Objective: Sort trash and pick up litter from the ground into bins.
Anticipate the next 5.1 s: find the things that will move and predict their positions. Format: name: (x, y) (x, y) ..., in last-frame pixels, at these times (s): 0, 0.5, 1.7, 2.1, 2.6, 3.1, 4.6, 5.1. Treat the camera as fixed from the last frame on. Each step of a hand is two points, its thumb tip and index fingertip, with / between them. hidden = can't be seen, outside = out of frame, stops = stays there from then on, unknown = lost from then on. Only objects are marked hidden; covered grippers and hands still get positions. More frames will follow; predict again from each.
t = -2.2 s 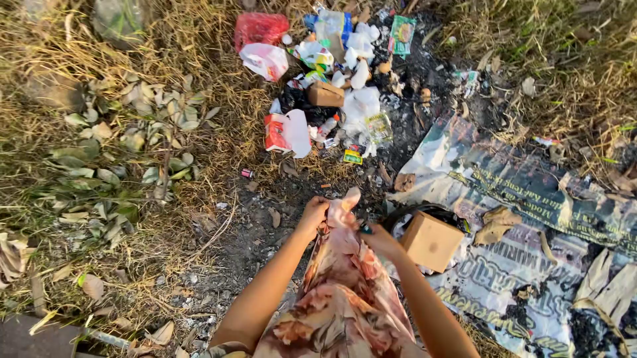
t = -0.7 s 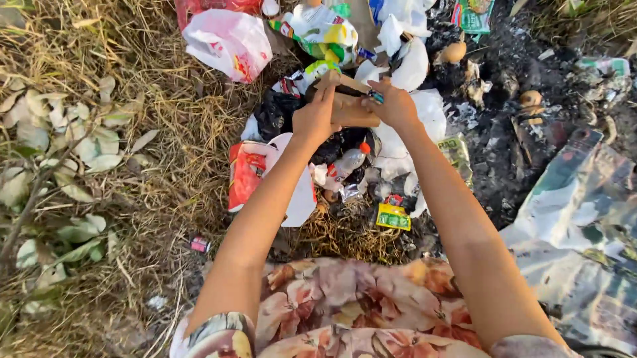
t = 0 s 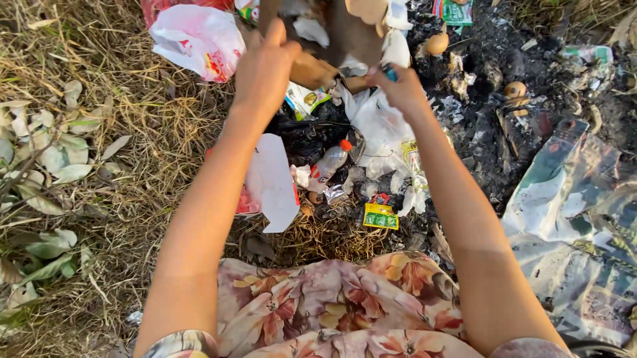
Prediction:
teal lighter: (390, 73) (369, 82) (433, 32) (390, 61) (395, 74) (320, 92) (314, 99) (317, 106)
small brown cardboard box: (323, 42) (311, 71) (300, 67) stops
red and white food carton: (265, 181) (265, 181) hidden (349, 38) (344, 29) stops
dark flat kindling scrap: hidden hidden hidden hidden (320, 113) hidden (355, 73) (337, 86)
left hand: (286, 62)/(300, 52) (310, 126)/(310, 124) unknown
right hand: (369, 71)/(372, 77) (358, 81)/(359, 84) (416, 35)/(421, 20) (388, 55)/(392, 34) (391, 55)/(397, 56) (327, 91)/(330, 82) (362, 77)/(360, 66) (348, 92)/(344, 79)

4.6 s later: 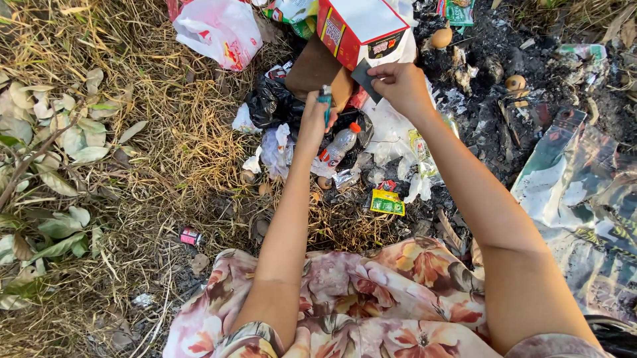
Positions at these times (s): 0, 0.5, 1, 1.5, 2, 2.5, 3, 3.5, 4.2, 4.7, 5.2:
dark flat kindling scrap: (366, 80) (349, 92) (346, 90) (344, 90) stops
left hand: (322, 101)/(328, 96) (318, 99)/(327, 121) stops
right hand: (373, 83)/(372, 73) (360, 98)/(356, 85) (356, 97)/(352, 85) (354, 98)/(349, 85) (354, 98)/(349, 85) (354, 97)/(349, 83) stops

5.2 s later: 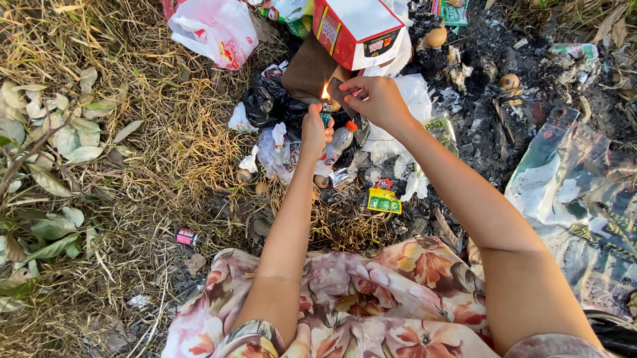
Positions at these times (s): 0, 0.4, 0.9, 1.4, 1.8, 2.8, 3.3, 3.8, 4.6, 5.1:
teal lighter: (325, 115) (326, 116) (311, 118) (308, 120) (300, 122) (320, 141) (316, 135) (324, 94) (294, 76) (286, 74)
dark flat kindling scrap: (338, 92) (340, 93) (360, 94) (359, 102) (353, 100) (356, 97) (357, 94) (355, 97) (354, 97) (349, 95)
left hand: (317, 104)/(326, 123) (318, 104)/(328, 126) (300, 102)/(318, 124) (294, 102)/(315, 125) (279, 102)/(308, 125) (341, 157)/(322, 138) (339, 142)/(316, 134) (337, 106)/(319, 87) (321, 86)/(300, 73) (314, 78)/(292, 72)
right hand: (347, 99)/(343, 86) (346, 98)/(348, 88) (369, 99)/(373, 92) (368, 109)/(373, 106) (361, 111)/(366, 108) (363, 107)/(372, 103) (360, 101)/(369, 100) (365, 104)/(375, 103) (362, 103)/(371, 103) (355, 103)/(364, 103)

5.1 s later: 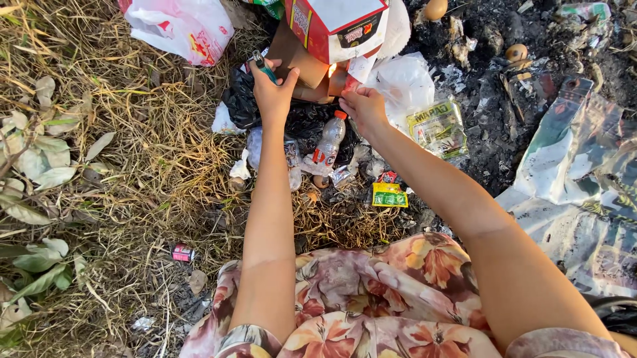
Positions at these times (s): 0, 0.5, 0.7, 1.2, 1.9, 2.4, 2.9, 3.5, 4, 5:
teal lighter: (263, 67) (261, 67) (269, 70) (275, 65) (281, 66) (275, 66) (226, 68) (231, 75) (171, 7) (343, 119)
small brown cardboard box: (302, 65) (299, 62) (299, 62) (299, 63) (299, 63) (300, 62) (289, 79) stops
red and white food carton: (337, 26) (337, 26) (337, 26) (337, 26) (337, 26) (337, 26) (319, 23) (336, 33) stops
white plastic bag with red print: (181, 27) (181, 27) (181, 27) (181, 27) (181, 27) (181, 27) (181, 27) (180, 32) (259, 32) (378, 113)
left hand: (296, 69)/(270, 63) (294, 68)/(269, 62) (299, 70)/(274, 63) (306, 75)/(281, 62) (311, 78)/(285, 63) (305, 75)/(279, 63) (234, 58)/(236, 67) (240, 82)/(226, 68) outside (364, 130)/(346, 126)
right hand: (346, 92)/(356, 91) (340, 80)/(352, 82) (338, 77)/(352, 79) (340, 74)/(355, 78) (338, 75)/(350, 78) (367, 68)/(383, 54) (354, 36)/(363, 4) (385, 42)/(384, 30) (383, 10)/outside (392, 102)/(390, 79)

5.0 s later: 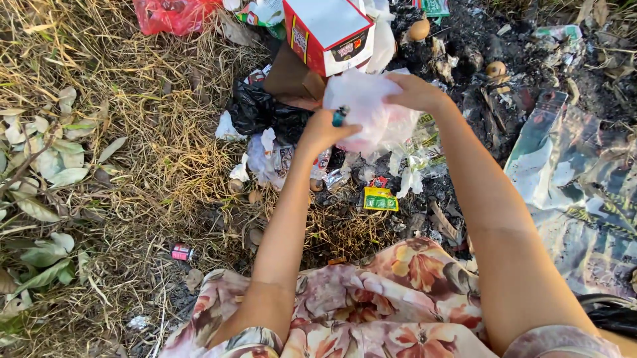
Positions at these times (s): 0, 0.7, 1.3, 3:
teal lighter: (338, 117) (309, 92) (215, 73) hidden
red plastic bag: (176, 15) (176, 15) (176, 15) (284, 48)
left hand: (358, 128)/(341, 125) (317, 93)/(307, 86) (221, 71)/(211, 67) outside
right hand: (385, 104)/(383, 83) (375, 66)/(381, 76) (295, 89)/(293, 84) (377, 64)/(386, 3)

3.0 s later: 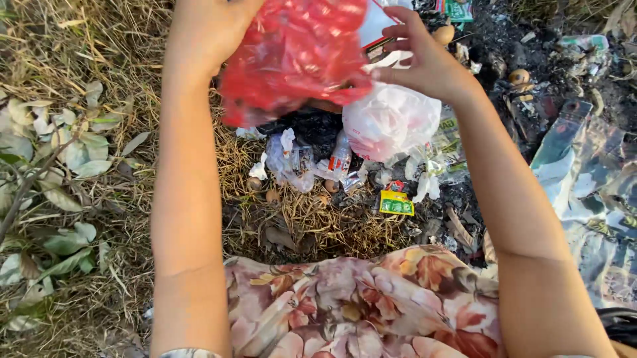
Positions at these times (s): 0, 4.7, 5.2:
red plastic bag: (294, 55) hidden (427, 139)
black plastic bag: hidden (261, 110) (292, 110)
crumpled translucent plastic wrap: hidden (259, 100) (288, 97)
left hand: outside/(251, 4) (200, 51)/(211, 53) (231, 52)/(246, 50)

